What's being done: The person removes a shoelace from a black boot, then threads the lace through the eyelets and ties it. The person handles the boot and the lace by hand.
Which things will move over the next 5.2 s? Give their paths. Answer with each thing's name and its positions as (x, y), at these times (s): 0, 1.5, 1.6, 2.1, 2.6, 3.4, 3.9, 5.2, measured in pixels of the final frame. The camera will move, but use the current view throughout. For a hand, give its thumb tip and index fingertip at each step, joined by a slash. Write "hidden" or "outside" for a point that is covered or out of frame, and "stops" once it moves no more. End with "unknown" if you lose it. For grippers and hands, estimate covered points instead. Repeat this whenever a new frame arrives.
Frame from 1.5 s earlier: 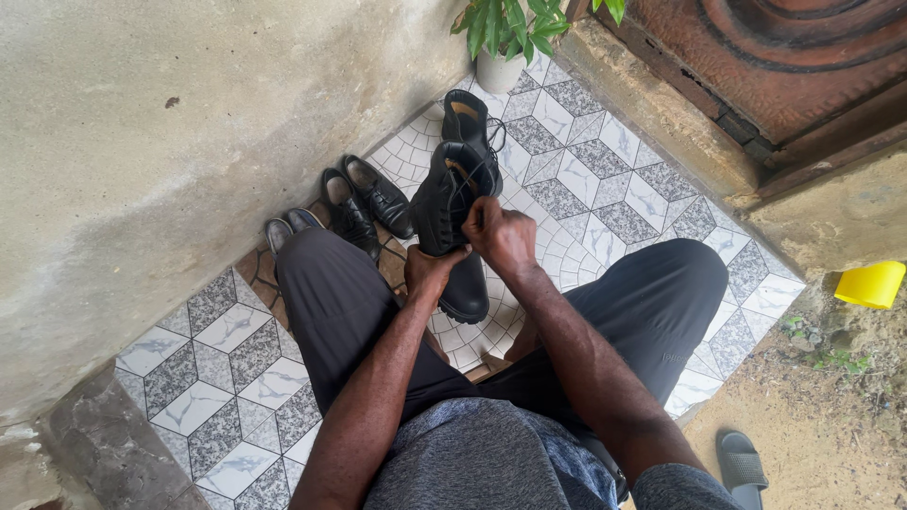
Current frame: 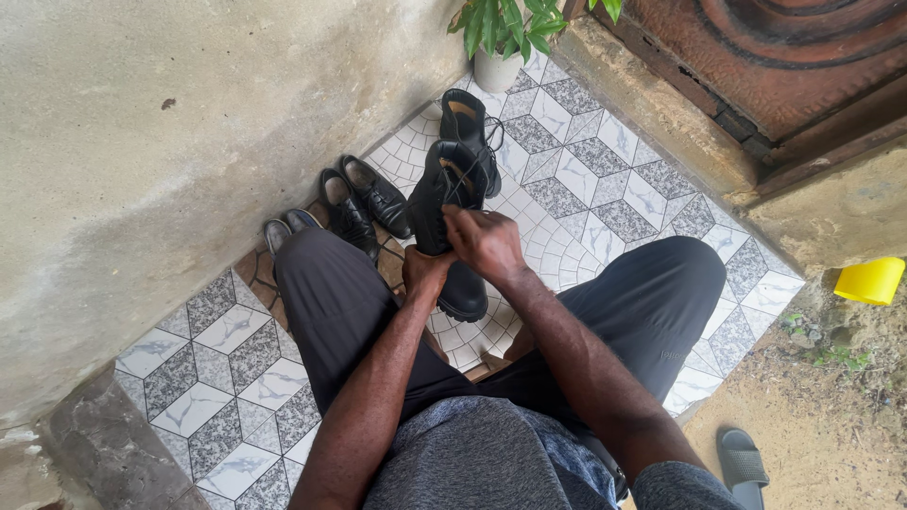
black shoelace: (455, 193) (459, 195) (459, 195) (450, 202) (452, 198) (447, 197) (451, 202) (474, 225)
right hand: (449, 222)/(448, 210) (449, 223)/(454, 216) (452, 218)/(458, 217) (456, 214)/(459, 205) (448, 222)/(453, 215) (445, 223)/(446, 209) (458, 216)/(463, 213) (522, 180)/(526, 185)

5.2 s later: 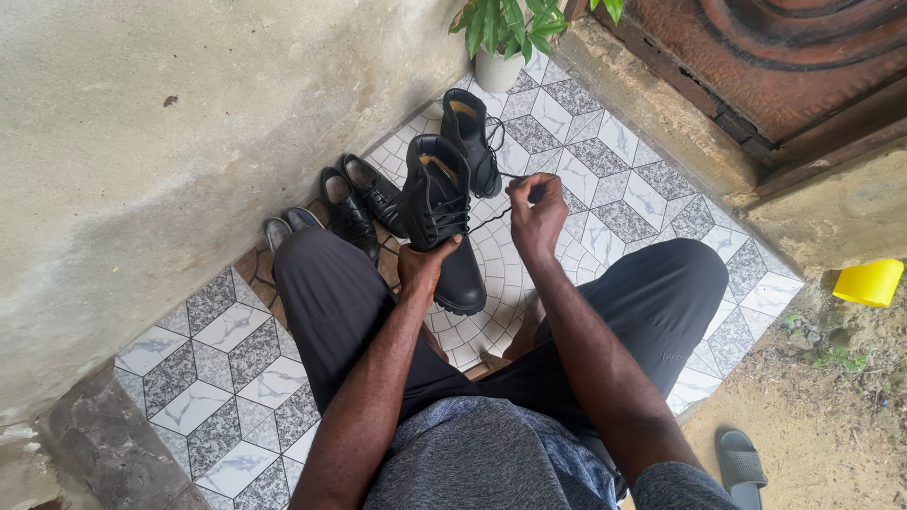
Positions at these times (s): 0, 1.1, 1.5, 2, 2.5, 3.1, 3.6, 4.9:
black shoelace: (473, 225) (473, 227) (478, 221) (486, 228) (457, 221) (454, 218) (445, 214) (450, 220)
right hand: (521, 180)/(526, 185) (498, 195)/(500, 186) (512, 169)/(512, 158) (504, 168)/(503, 143) (470, 203)/(467, 195) (466, 214)/(469, 208) (452, 224)/(452, 215) (481, 211)/(476, 195)

